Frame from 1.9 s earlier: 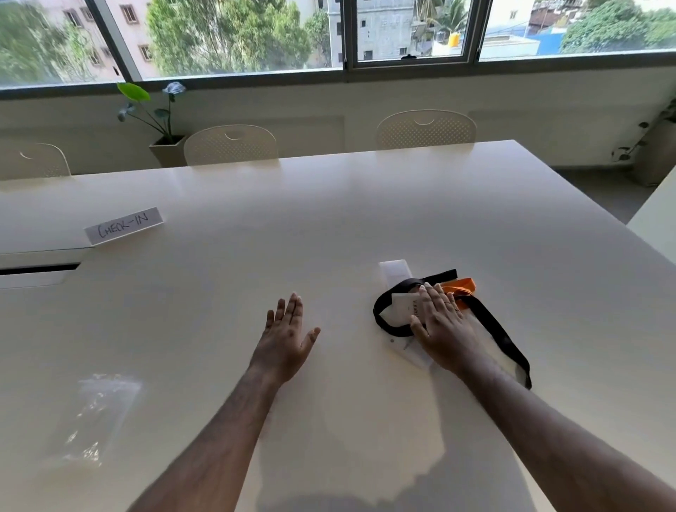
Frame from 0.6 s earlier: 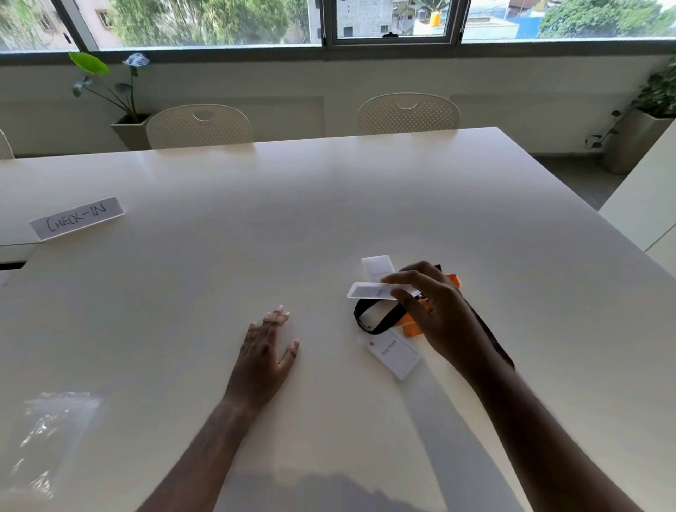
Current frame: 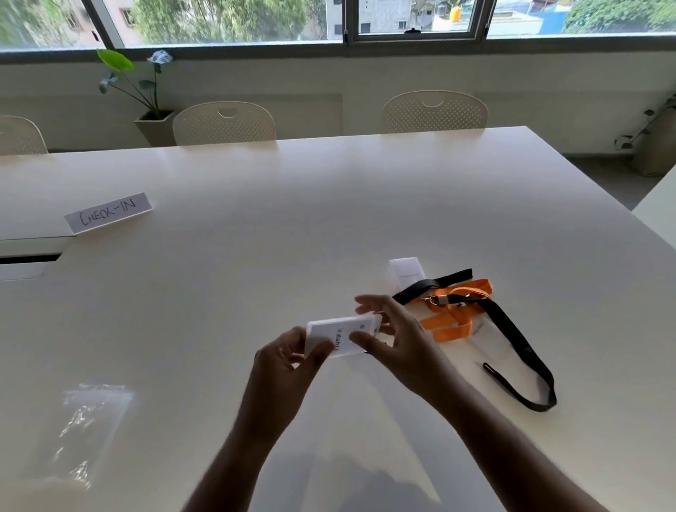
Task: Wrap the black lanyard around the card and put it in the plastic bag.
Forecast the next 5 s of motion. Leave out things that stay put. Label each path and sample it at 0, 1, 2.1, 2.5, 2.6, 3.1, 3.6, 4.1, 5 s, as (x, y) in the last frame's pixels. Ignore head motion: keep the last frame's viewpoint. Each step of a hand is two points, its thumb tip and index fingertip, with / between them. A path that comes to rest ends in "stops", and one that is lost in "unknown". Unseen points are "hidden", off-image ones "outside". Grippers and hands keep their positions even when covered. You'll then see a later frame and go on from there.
white ID card with black lanyard: (342, 335) (303, 314) (333, 356) (319, 332) (310, 319) (296, 306) (272, 294) (303, 314) (335, 339)
left hand: (327, 345)/(328, 335) (295, 332)/(292, 315) (318, 361)/(318, 356) (301, 339)/(303, 336) (294, 332)/(298, 329) (286, 319)/(286, 315) (267, 302)/(264, 307) (300, 317)/(296, 328) (315, 342)/(313, 335)
right hand: (355, 334)/(356, 303) (317, 358)/(317, 364) (341, 298)/(320, 287) (343, 323)/(322, 327) (337, 329)/(319, 340) (323, 346)/(310, 340) (326, 359)/(310, 356) (339, 294)/(308, 295) (343, 287)/(325, 286)

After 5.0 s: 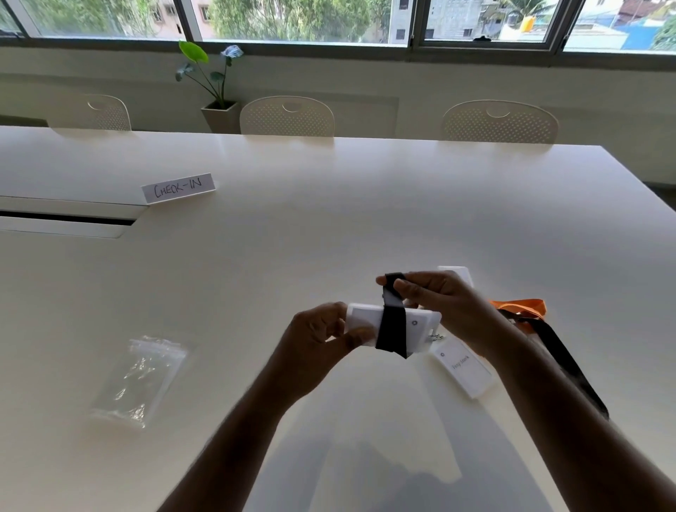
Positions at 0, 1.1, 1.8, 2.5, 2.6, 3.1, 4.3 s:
white ID card with black lanyard: (392, 328) (359, 295) (361, 308) (352, 332) (350, 335) (340, 350) (317, 354)
clear plastic zip bag: (142, 381) (142, 381) (142, 381) (142, 381) (142, 381) (142, 381) (149, 364)
left hand: (368, 330)/(365, 324) (341, 301)/(334, 314) (349, 314)/(348, 324) (332, 329)/(332, 330) (329, 331)/(329, 333) (279, 332)/(271, 331) (151, 374)/(147, 376)
right hand: (400, 281)/(381, 278) (376, 310)/(365, 320) (376, 301)/(370, 297) (355, 327)/(350, 311) (351, 330)/(350, 312) (349, 342)/(341, 328) (324, 347)/(320, 332)

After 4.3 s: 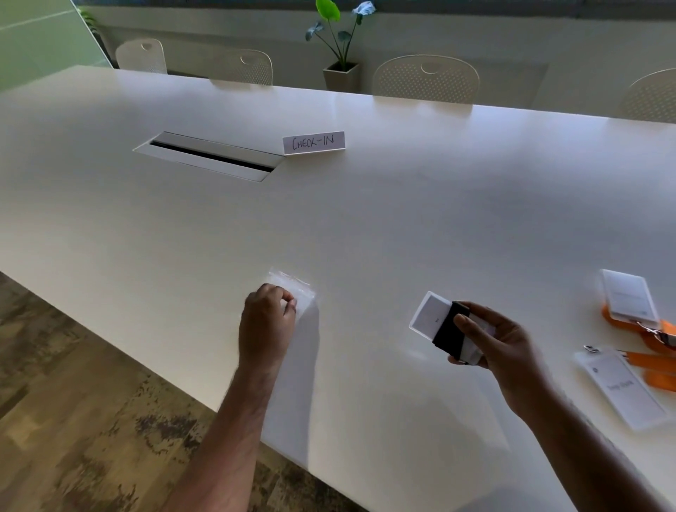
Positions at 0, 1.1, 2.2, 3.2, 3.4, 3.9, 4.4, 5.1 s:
white ID card with black lanyard: (452, 329) (534, 349) (543, 367) (538, 351) (536, 353) (536, 347) (538, 328) (524, 311)
clear plastic zip bag: (288, 297) (455, 339) (469, 330) (502, 314) (499, 303) (501, 304) (504, 306) (511, 297)
left hand: (290, 305)/(287, 306) (458, 366)/(458, 363) (486, 358)/(480, 361) (521, 343)/(513, 349) (525, 340)/(520, 345) (522, 339)/(521, 344) (528, 346)/(521, 347) (528, 337)/(519, 343)
right hand: (463, 324)/(457, 308) (555, 342)/(544, 332) (551, 359)/(553, 354) (548, 347)/(549, 337) (541, 349)/(544, 341) (540, 343)/(543, 337) (548, 338)/(544, 337) (538, 333)/(530, 324)

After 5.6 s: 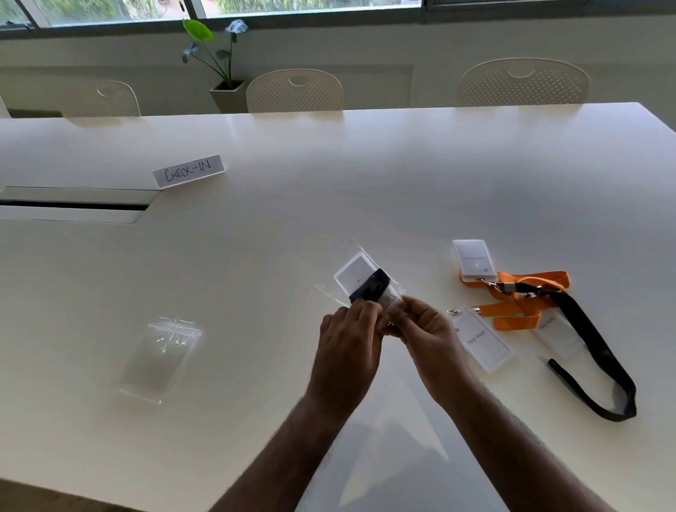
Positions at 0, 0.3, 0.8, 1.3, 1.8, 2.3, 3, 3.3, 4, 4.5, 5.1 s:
white ID card with black lanyard: (370, 286) (363, 293) (372, 314) (361, 341) (355, 331) (359, 335) (367, 332) (365, 331) (367, 329) (370, 335) (371, 337)
clear plastic zip bag: (358, 280) (360, 293) (376, 313) (363, 339) (355, 329) (359, 332) (367, 330) (365, 329) (367, 327) (370, 333) (371, 334)
left hand: (380, 321)/(379, 324) (391, 326)/(388, 325) (376, 309)/(370, 295) (377, 311)/(376, 313) (347, 290)/(349, 298) (348, 294)/(353, 298) (352, 291)/(353, 299) (349, 291)/(352, 296) (348, 287)/(351, 293) (363, 297)/(363, 300) (364, 302)/(365, 304)
right hand: (394, 309)/(381, 310) (393, 312)/(385, 305) (393, 313)/(383, 309) (385, 319)/(381, 320) (387, 326)/(385, 304) (391, 327)/(387, 300) (398, 311)/(395, 304) (401, 312)/(397, 314) (403, 307)/(401, 310) (399, 310)/(397, 314) (395, 314)/(395, 316)

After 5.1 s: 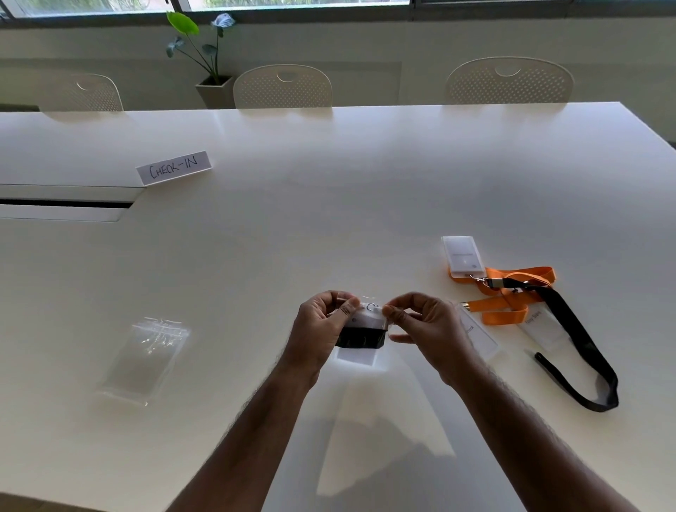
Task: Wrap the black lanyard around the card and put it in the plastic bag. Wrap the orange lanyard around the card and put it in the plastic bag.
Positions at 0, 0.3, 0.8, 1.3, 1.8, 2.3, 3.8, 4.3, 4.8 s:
white ID card with black lanyard: (361, 334) (361, 336) (366, 344) (358, 347) (318, 369) (270, 372) (258, 374) stops
clear plastic zip bag: (361, 331) (361, 334) (365, 341) (358, 344) (319, 367) (271, 371) (259, 372) stops
left hand: (355, 299)/(355, 301) (365, 306)/(363, 306) (369, 313)/(368, 312) (345, 304)/(358, 312) (308, 349)/(305, 337) (261, 355)/(256, 343) (441, 340)/(415, 306) (466, 338)/(432, 316) (451, 305)/(443, 298)
right hand: (385, 310)/(385, 313) (383, 311)/(383, 312) (383, 312)/(383, 314) (390, 319)/(381, 322) (351, 342)/(343, 345) (295, 382)/(302, 345) (465, 346)/(483, 312) (473, 366)/(490, 325) (482, 355)/(481, 322)

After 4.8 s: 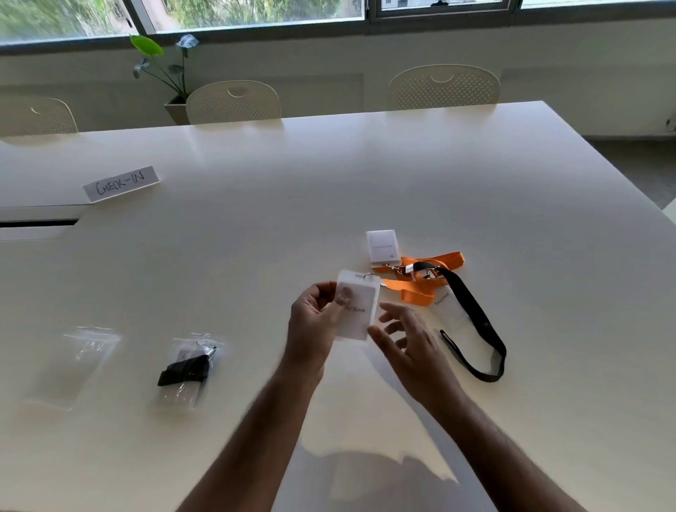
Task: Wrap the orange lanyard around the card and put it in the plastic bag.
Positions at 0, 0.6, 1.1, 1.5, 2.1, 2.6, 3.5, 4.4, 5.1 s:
white ID card with orange lanyard: (356, 305) (341, 285) (326, 260) (309, 254) (298, 268) (327, 308) (292, 256) (299, 271) (328, 292)
left hand: (345, 289)/(342, 284) (325, 264)/(335, 255) (317, 267)/(311, 253) (302, 260)/(291, 251) (309, 270)/(307, 267) (318, 304)/(319, 294) (277, 262)/(274, 253) (290, 270)/(295, 270) (308, 290)/(315, 282)
right hand: (371, 332)/(381, 304) (350, 300)/(357, 267) (334, 291)/(334, 304) (309, 307)/(302, 313) (308, 248)/(288, 259) (322, 221)/(307, 215) (303, 290)/(291, 296) (323, 245)/(302, 263) (333, 238)/(324, 247)

